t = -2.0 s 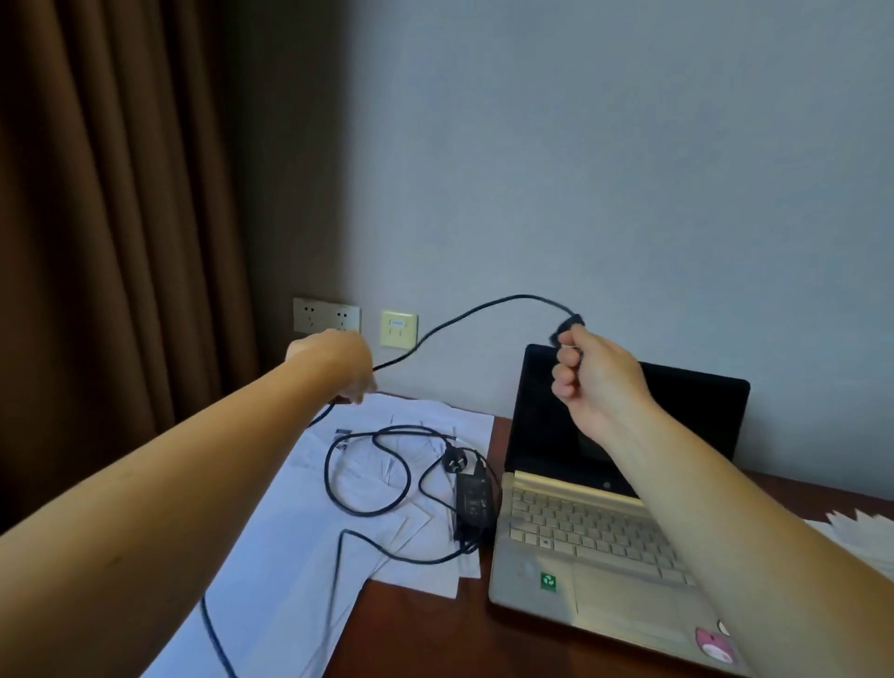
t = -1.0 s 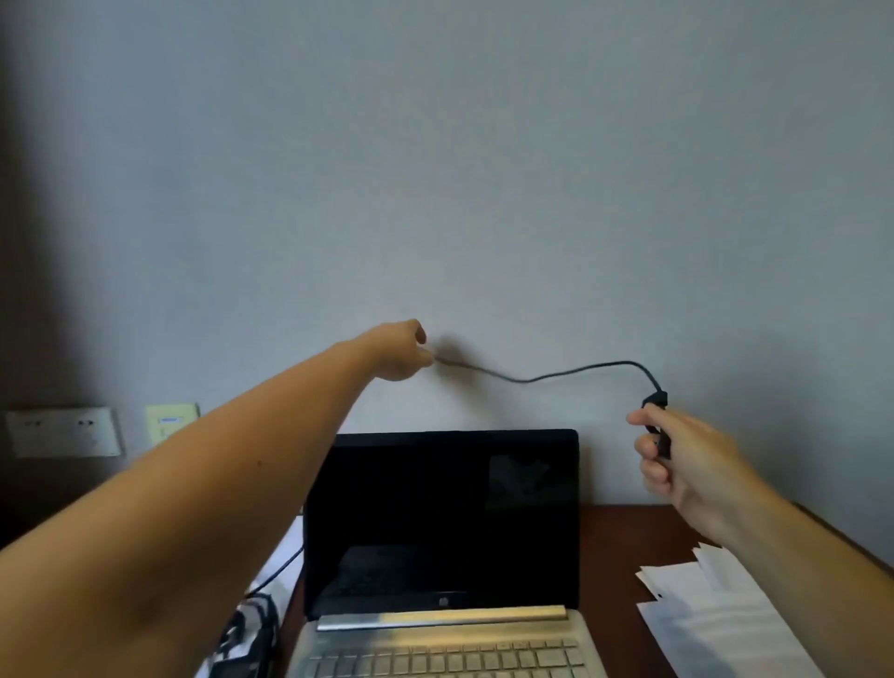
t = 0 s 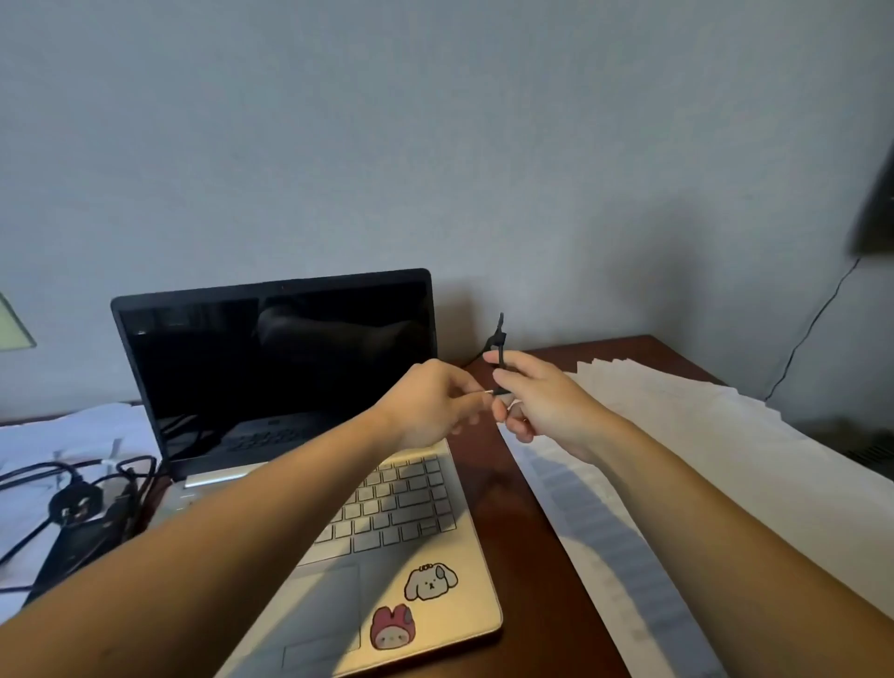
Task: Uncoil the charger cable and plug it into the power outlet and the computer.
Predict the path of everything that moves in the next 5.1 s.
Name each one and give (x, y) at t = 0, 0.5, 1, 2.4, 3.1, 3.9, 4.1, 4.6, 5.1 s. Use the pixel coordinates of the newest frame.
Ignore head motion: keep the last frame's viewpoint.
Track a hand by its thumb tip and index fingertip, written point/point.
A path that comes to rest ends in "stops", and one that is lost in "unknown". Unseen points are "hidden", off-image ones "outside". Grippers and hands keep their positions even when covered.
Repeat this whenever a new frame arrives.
black laptop charger with cable: (499, 350) (480, 383) (475, 395) (461, 408) (466, 400) (453, 399) (451, 398) (81, 566) (81, 566)
left hand: (491, 394)/(485, 417) (476, 422)/(472, 427) (463, 437)/(462, 430) (475, 467)/(449, 444) (472, 470)/(451, 438) (473, 471)/(452, 440) (472, 472)/(451, 440) (444, 457)/(445, 424) (443, 457)/(444, 428)
right hand: (497, 369)/(482, 352) (488, 422)/(470, 390) (472, 435)/(463, 433) (473, 453)/(454, 446) (474, 446)/(474, 439) (466, 442)/(465, 440) (463, 435)/(463, 438) (446, 457)/(461, 425) (444, 457)/(457, 425)

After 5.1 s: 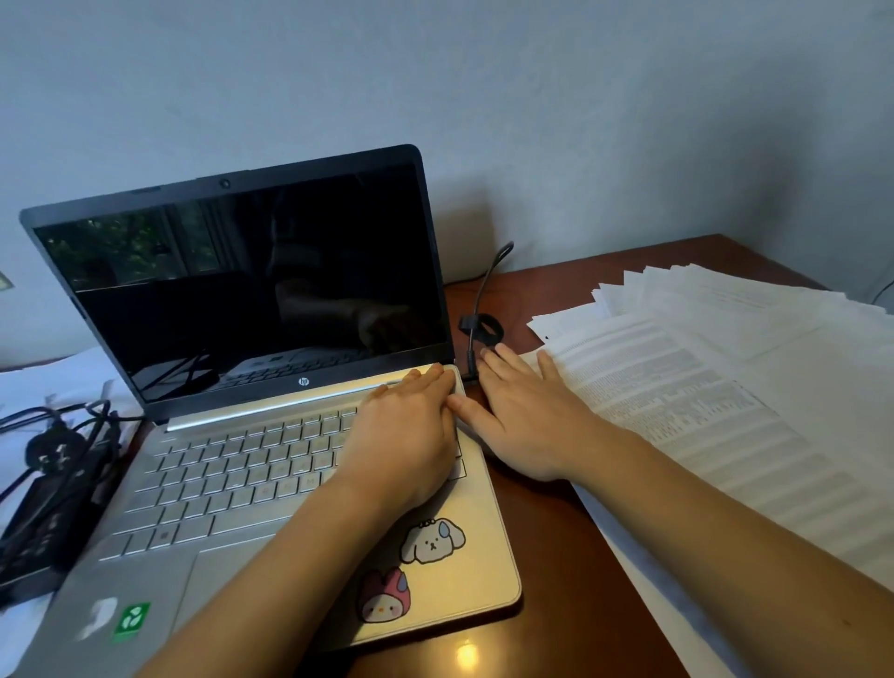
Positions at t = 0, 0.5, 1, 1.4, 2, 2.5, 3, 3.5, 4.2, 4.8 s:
black laptop charger with cable: (59, 514) (59, 514) (59, 514) (74, 498) (99, 455) (60, 434) (80, 417) (38, 411) outside outside
left hand: (452, 391)/(455, 357) (375, 422)/(381, 397) outside outside outside outside outside outside outside outside
right hand: (452, 392)/(472, 354) (406, 379)/(444, 403) (31, 562)/(50, 527) outside outside/(47, 464) outside/(56, 434) (2, 430)/(88, 412) (5, 428)/(84, 349) outside outside

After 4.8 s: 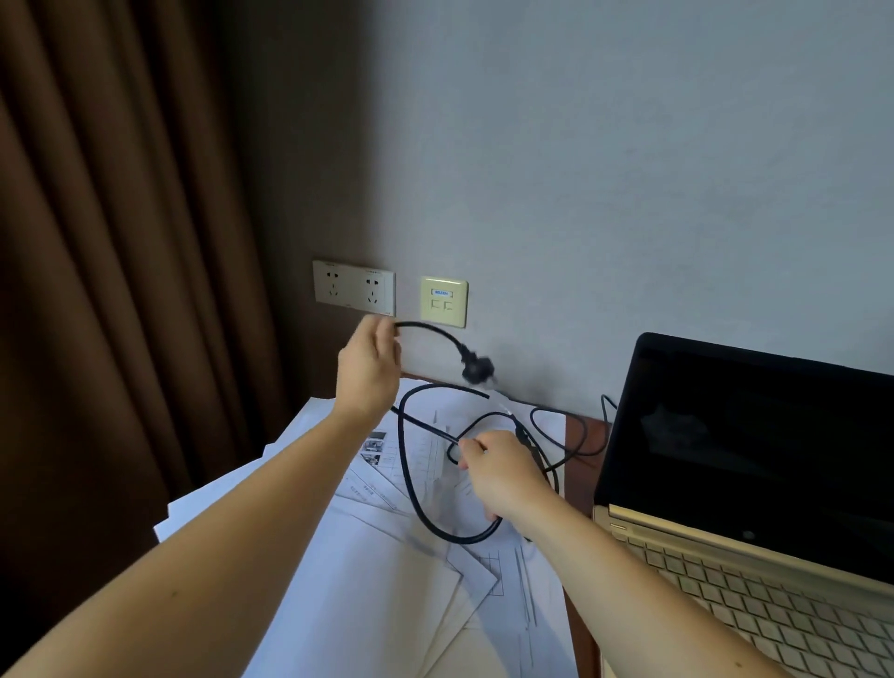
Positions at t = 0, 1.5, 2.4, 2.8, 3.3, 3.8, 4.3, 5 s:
black laptop charger with cable: (454, 439) (532, 462) (517, 497) (515, 481) (397, 409) (380, 401) (376, 417) (379, 405)
left hand: (386, 319)/(400, 333) (423, 377)/(423, 396) (434, 356)/(448, 385) (424, 399)/(433, 433) (372, 255)/(392, 265) (358, 275)/(369, 289) (351, 311)/(354, 321) (360, 303)/(359, 310)
right hand: (473, 436)/(473, 465) (571, 373)/(561, 381) (516, 292)/(482, 309) (544, 298)/(524, 302) (391, 266)/(380, 282) (361, 284)/(361, 302) (354, 313)/(357, 321) (361, 307)/(360, 317)

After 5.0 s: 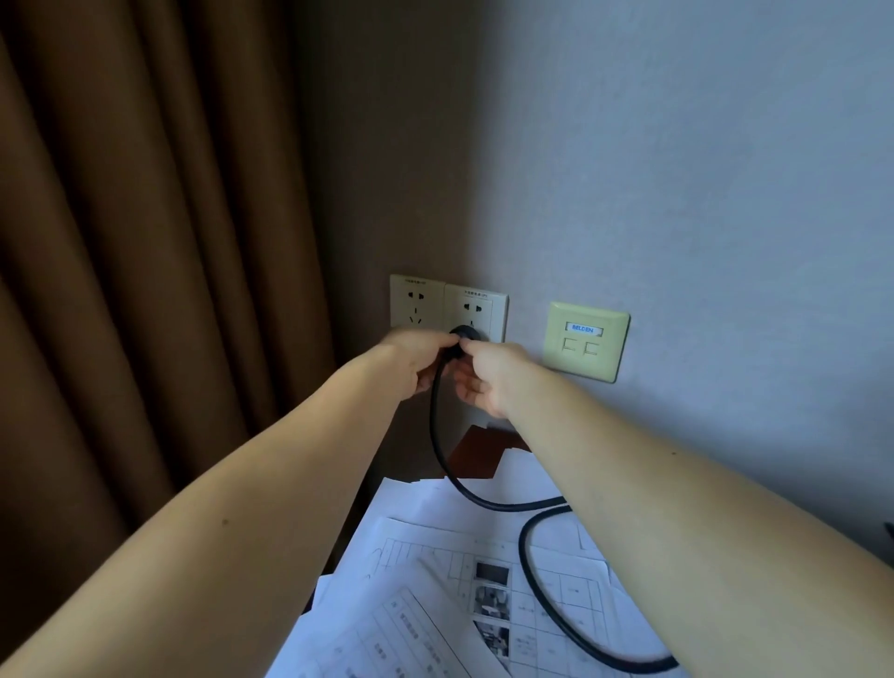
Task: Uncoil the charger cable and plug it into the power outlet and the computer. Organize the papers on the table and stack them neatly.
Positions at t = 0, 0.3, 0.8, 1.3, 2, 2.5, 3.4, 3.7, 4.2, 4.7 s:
black laptop charger with cable: (489, 505) (493, 498) (499, 499) (503, 490) outside outside (831, 668) stops
left hand: (459, 339)/(457, 350) (456, 334)/(454, 340) (468, 333)/(460, 338) (464, 328)/(459, 336) (710, 605)/(674, 598) (642, 674)/(638, 613) outside outside outside outside
right hand: (457, 343)/(454, 356) (454, 338)/(453, 349) (464, 340)/(459, 350) (472, 334)/(460, 345) (727, 516)/(733, 540) outside outside unknown

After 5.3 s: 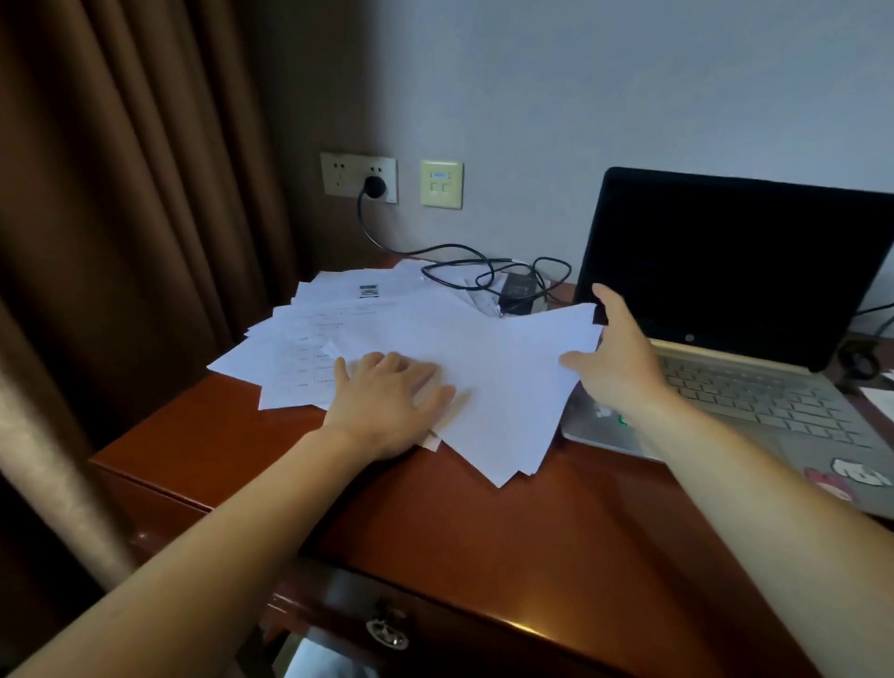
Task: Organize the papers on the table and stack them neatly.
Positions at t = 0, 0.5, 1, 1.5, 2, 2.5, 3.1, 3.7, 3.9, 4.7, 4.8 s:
stack of printed white sheets: (468, 370) (471, 360) (466, 339) (473, 340) (479, 336) (476, 340) (470, 344) (477, 343) (478, 342) (466, 314) (475, 304)
left hand: (449, 383)/(438, 368) (462, 421)/(465, 383) (465, 403)/(463, 389) (447, 364)/(445, 364) (475, 403)/(469, 366) (479, 419)/(478, 365) (482, 402)/(474, 402) (476, 375)/(457, 366) (478, 410)/(471, 394) (449, 355)/(420, 356) (446, 373)/(421, 354)
right hand: (568, 357)/(596, 283) (552, 334)/(573, 282) (508, 405)/(492, 380) (515, 375)/(504, 384) (557, 373)/(529, 355) (522, 414)/(499, 374) (518, 399)/(496, 371) (535, 362)/(538, 375) (540, 361)/(543, 374) (547, 363)/(561, 375) (551, 361)/(565, 370)

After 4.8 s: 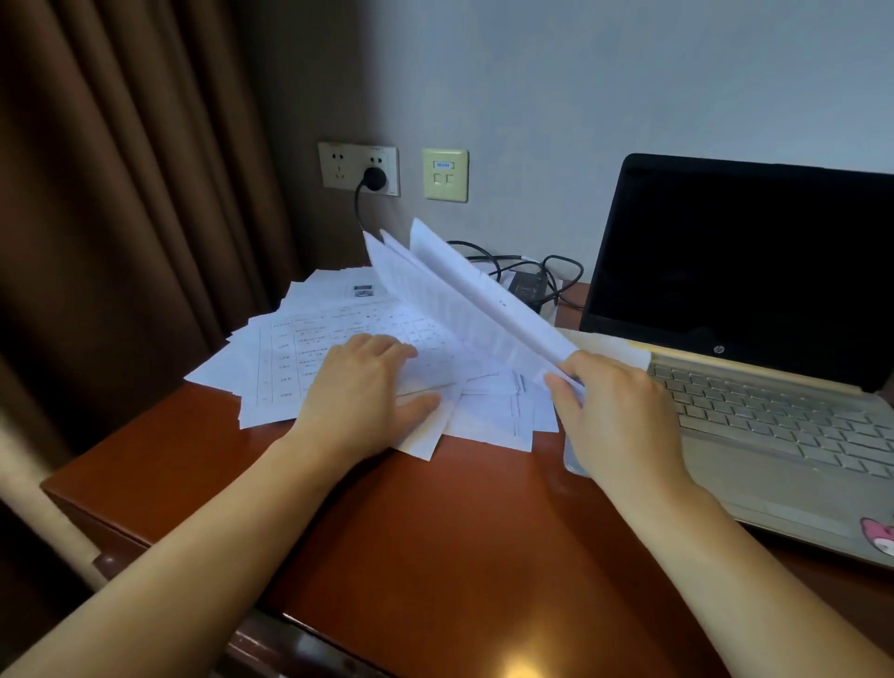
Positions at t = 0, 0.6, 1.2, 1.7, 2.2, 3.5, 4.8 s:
stack of printed white sheets: (475, 310) (459, 375) (552, 241) (623, 315) (681, 241) (744, 402) (876, 530)
left hand: (437, 390)/(412, 367) (438, 407)/(476, 399) (505, 312)/(462, 239) (542, 310)/(532, 258) (590, 247)/(556, 196) (646, 326)/(651, 321) (581, 371)/(555, 388)
right hand: (556, 380)/(572, 391) (490, 426)/(496, 419) (641, 305)/(629, 285) (698, 365)/(716, 307) (761, 244)/(766, 211) (859, 345)/(861, 332) (764, 396)/(750, 408)

